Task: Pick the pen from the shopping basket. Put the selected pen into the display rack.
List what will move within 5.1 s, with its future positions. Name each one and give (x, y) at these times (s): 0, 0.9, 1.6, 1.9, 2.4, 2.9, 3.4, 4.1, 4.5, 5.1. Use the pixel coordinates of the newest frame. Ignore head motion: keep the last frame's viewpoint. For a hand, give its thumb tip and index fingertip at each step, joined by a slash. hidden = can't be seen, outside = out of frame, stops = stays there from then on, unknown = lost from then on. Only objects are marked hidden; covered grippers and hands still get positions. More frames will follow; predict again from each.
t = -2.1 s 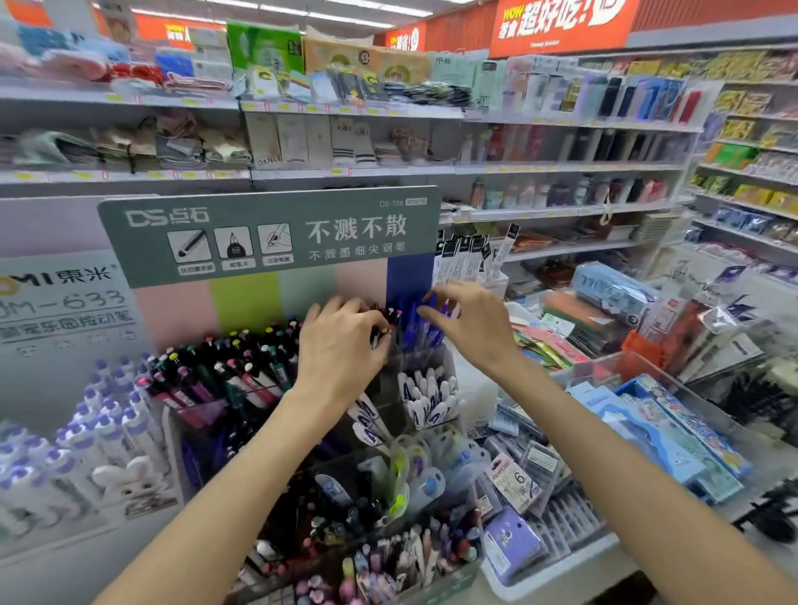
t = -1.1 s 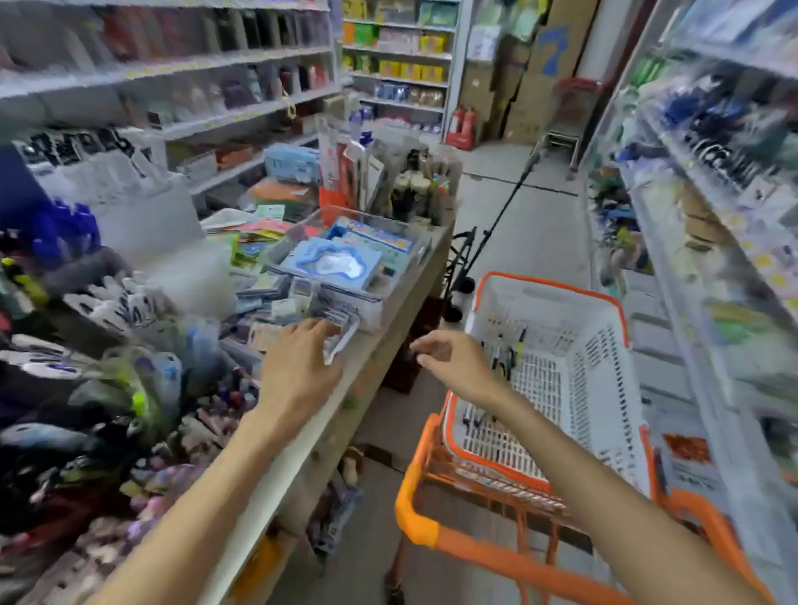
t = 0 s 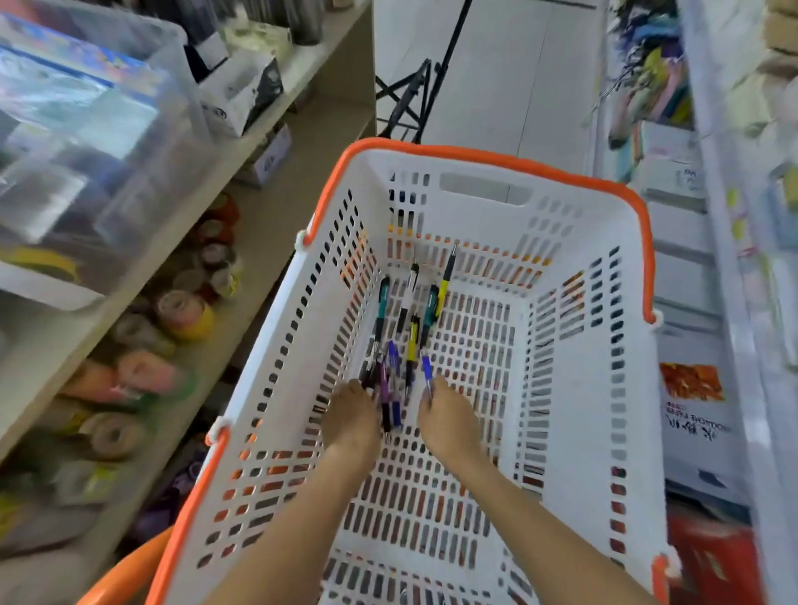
blue ballpoint pen: (428, 377) (407, 432) (444, 479) (444, 529) outside (351, 533) (360, 430) (378, 418) (270, 451) hidden
blue ballpoint pen: (394, 374) (403, 394) (444, 456) (433, 515) outside (327, 539) (350, 406) (367, 405) (261, 394) hidden
purple and black pen: (384, 397) (381, 396) (427, 439) (437, 470) (414, 559) (382, 488) (334, 401) (356, 398) (242, 417) hidden
white and black pen: (369, 364) (366, 401) (396, 447) (395, 474) (360, 548) (407, 392) (408, 404) (401, 450) (288, 499) hidden
white and black pen: hidden hidden hidden (417, 475) (349, 570) (393, 398) (388, 399) (393, 443) (281, 476) hidden
left hand: (363, 411)/(347, 383) (402, 405)/(412, 417) (452, 475)/(445, 495) (451, 520)/(460, 523) outside (360, 525)/(369, 543) (355, 407)/(380, 416) (392, 433)/(396, 406) (273, 502)/(301, 446) unknown
right hand: (425, 390)/(424, 392) (384, 436)/(406, 404) (425, 505)/(442, 473) (409, 399)/(418, 327) (397, 536)/(417, 519) (477, 357)/(482, 353) (405, 439)/(393, 475) (380, 507)/(384, 523) (246, 339)/(272, 325) unknown

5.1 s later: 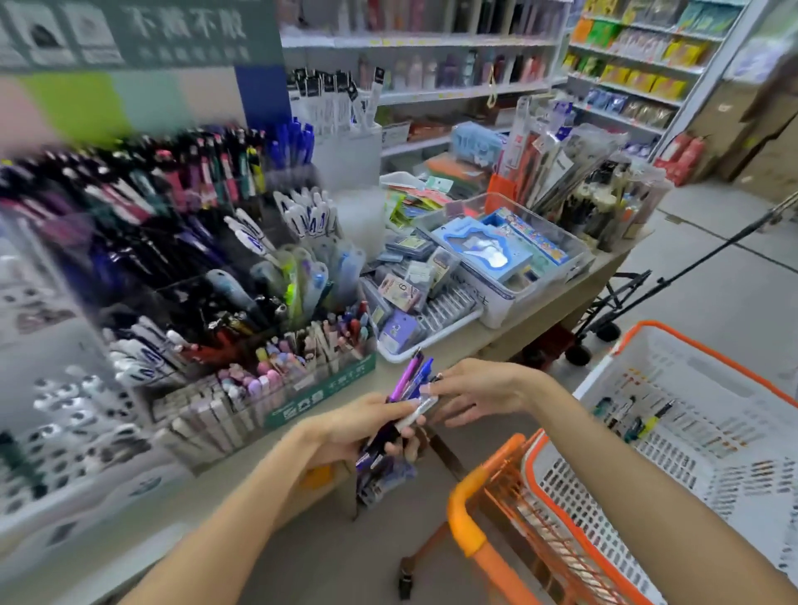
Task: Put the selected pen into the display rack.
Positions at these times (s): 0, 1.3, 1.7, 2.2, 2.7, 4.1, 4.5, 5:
blue ballpoint pen: (418, 378) (330, 370) (322, 338) (288, 220) (328, 103) hidden hidden hidden
blue ballpoint pen: (409, 384) (313, 357) (309, 366) (280, 253) (252, 212) (300, 111) (293, 130) (287, 145)
purple and black pen: (400, 387) (300, 372) (298, 359) (269, 241) (242, 194) (250, 186) (232, 179) (240, 171)
white and black pen: (411, 418) hidden (325, 365) (293, 289) (263, 218) hidden (243, 190) (248, 186)
left hand: (425, 401)/(427, 419) (321, 351)/(339, 385) (333, 350)/(333, 376) (308, 244)/(296, 271) (277, 195)/(283, 217) (271, 186)/(284, 204) (250, 175)/(263, 190) (258, 170)/(277, 190)
right hand: (420, 385)/(418, 398) (333, 402)/(339, 386) (353, 331)/(350, 340) (291, 213)/(292, 225) (334, 89)/(336, 88) (327, 88)/(320, 105) (299, 107)/(303, 122) (278, 156)/(286, 151)

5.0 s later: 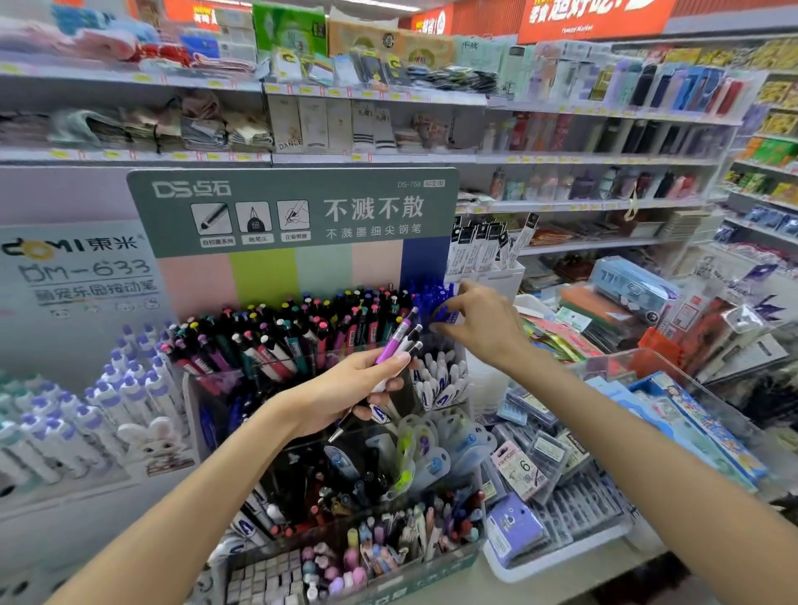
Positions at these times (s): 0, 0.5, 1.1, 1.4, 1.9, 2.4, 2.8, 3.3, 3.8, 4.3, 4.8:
purple and black pen: (390, 347) (365, 348) (237, 316) (213, 346) (220, 351) hidden hidden hidden hidden hidden hidden
white and black pen: (394, 364) (357, 388) (163, 431) (124, 419) (121, 406) (182, 381) (359, 287) (405, 290) (430, 277) (385, 324) hidden
white and black pen: (388, 362) (297, 380) (164, 407) (112, 410) (99, 391) (168, 356) (212, 284) (308, 301) hidden hidden hidden
left hand: (409, 353)/(422, 368) (384, 363)/(394, 373) (183, 397)/(203, 406) (129, 383)/(154, 380) (115, 364)/(137, 364) (187, 345)/(209, 335) (231, 280)/(237, 258) (326, 306)/(306, 262) (336, 323)/(334, 293) (326, 310)/(325, 309) (369, 367)/(371, 372)
right hand: (428, 321)/(435, 313) (384, 308)/(380, 322) (244, 274)/(252, 274) (194, 309)/(212, 302) (202, 316)/(221, 319) (182, 316)/(198, 319) (380, 242)/(369, 248) (425, 253)/(414, 255) (455, 245)/(448, 244) (384, 304)/(390, 293) (384, 322)/(398, 289)

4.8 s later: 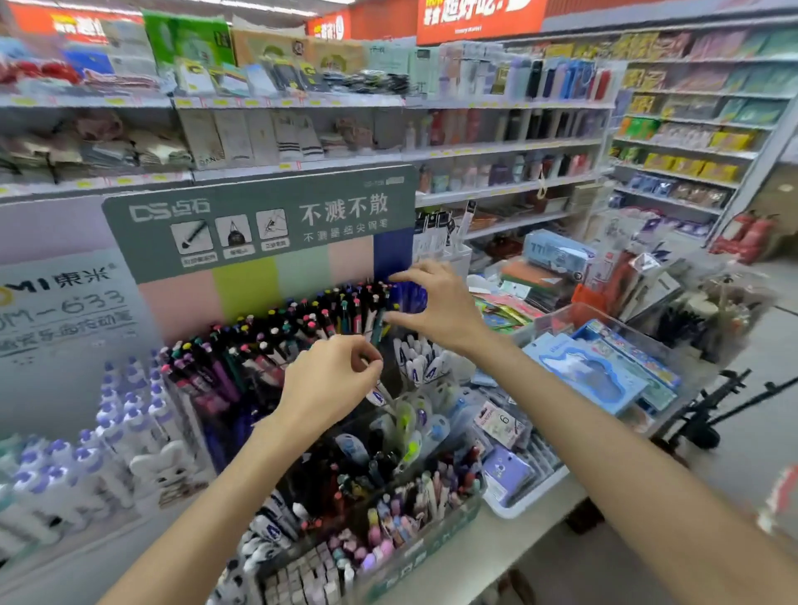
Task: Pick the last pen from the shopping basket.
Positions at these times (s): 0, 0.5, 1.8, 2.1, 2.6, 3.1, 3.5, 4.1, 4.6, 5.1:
white and black pen: hidden hidden (797, 604) (784, 600) outside outside outside outside outside outside
yellow and black pen: hidden hidden (772, 596) (786, 601) outside outside outside outside outside outside
teal and black pen: hidden hidden (778, 593) (793, 603) outside outside outside outside outside outside
left hand: (379, 357)/(381, 362) (684, 499)/(675, 497) outside/(750, 588) outside outside outside outside outside outside outside
right hand: (384, 316)/(390, 285) (756, 522)/(744, 510) outside outside outside outside outside outside outside outside

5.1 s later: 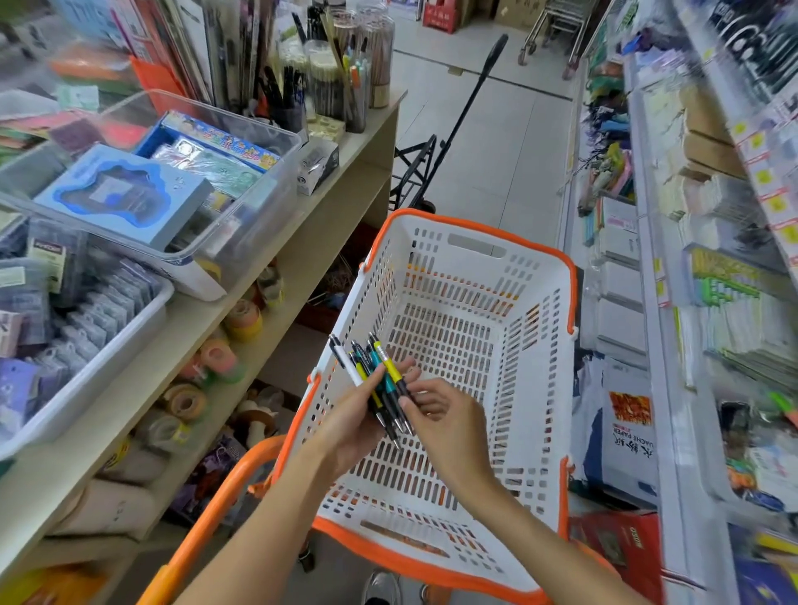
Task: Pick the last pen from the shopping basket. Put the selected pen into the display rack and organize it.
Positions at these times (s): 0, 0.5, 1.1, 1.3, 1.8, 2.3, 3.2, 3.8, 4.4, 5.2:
white and black pen: (353, 372) (315, 402) outside outside hidden hidden hidden hidden hidden hidden
yellow and black pen: (394, 377) (352, 434) outside outside hidden hidden hidden hidden hidden hidden
yellow and black pen: (368, 384) (314, 454) outside outside hidden hidden hidden hidden hidden hidden
teal and black pen: (387, 384) (339, 437) outside outside hidden hidden hidden hidden hidden hidden
teal and black pen: (377, 383) (329, 440) outside outside hidden hidden hidden hidden hidden hidden
left hand: (388, 367)/(417, 362) (359, 431)/(368, 429) outside outside unknown
right hand: (402, 399)/(404, 386) (308, 347)/(297, 355) outside outside unknown

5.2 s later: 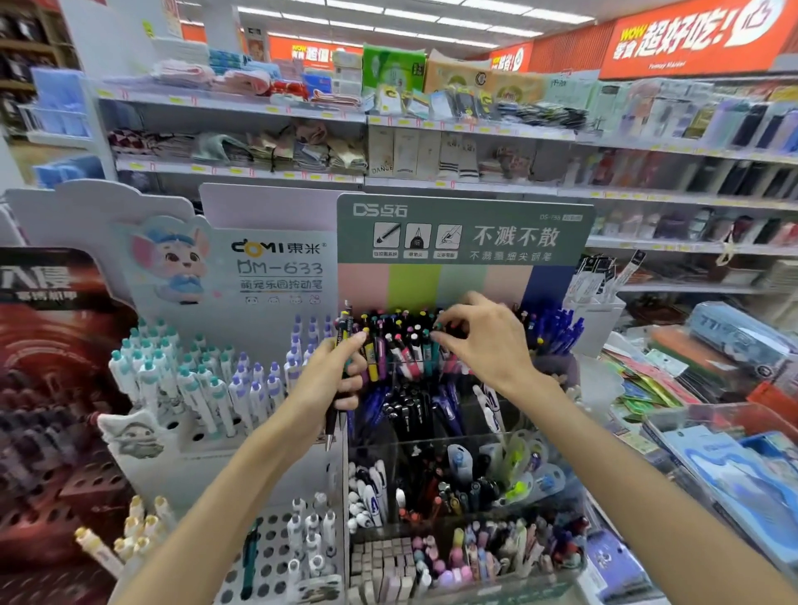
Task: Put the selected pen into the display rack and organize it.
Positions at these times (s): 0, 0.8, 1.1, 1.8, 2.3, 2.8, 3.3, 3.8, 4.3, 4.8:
yellow and black pen: (337, 374) (424, 315) (444, 327) hidden hidden hidden hidden hidden hidden hidden
teal and black pen: (347, 362) (526, 325) (575, 344) (570, 324) (528, 330) (507, 346) hidden hidden hidden hidden
left hand: (363, 334)/(356, 357) (438, 288)/(428, 309) (465, 318)/(444, 321) (457, 318)/(445, 330) (446, 339)/(439, 300) (408, 364)/(405, 319) (378, 343)/(359, 308) (353, 333)/(350, 316) (371, 333)/(361, 316) (371, 335)/(361, 316)
right hand: (429, 329)/(437, 318) (545, 290)/(542, 308) (593, 311)/(588, 330) (588, 295)/(587, 310) (527, 307)/(537, 310) (498, 343)/(510, 322) (489, 301)/(489, 299) (384, 334)/(379, 310) (374, 342)/(374, 317) (372, 336)/(369, 316)

